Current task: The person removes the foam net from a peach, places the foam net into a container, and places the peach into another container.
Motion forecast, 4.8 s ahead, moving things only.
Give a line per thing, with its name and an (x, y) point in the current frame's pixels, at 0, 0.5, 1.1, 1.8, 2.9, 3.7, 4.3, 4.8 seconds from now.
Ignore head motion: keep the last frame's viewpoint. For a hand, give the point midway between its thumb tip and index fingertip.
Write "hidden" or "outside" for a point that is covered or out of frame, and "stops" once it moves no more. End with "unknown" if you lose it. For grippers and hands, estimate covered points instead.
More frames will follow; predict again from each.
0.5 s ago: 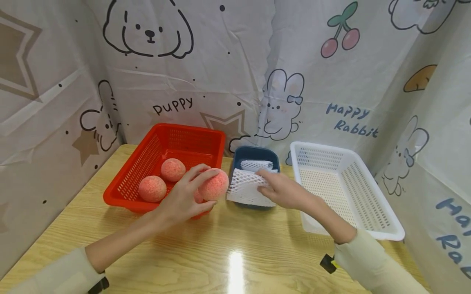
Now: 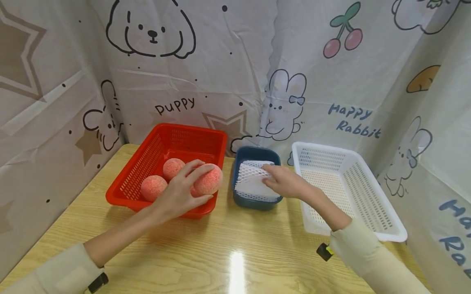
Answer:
pink peach: (208, 179) (203, 177) (198, 174) (197, 173) (196, 169) (196, 168) (201, 166) (203, 166)
left hand: (210, 181) (204, 179) (200, 176) (199, 175) (197, 171) (197, 169) (201, 166) (203, 166)
right hand: (256, 176) (254, 175) (254, 180) (253, 189) (228, 181) (206, 194) (202, 197) (202, 197)

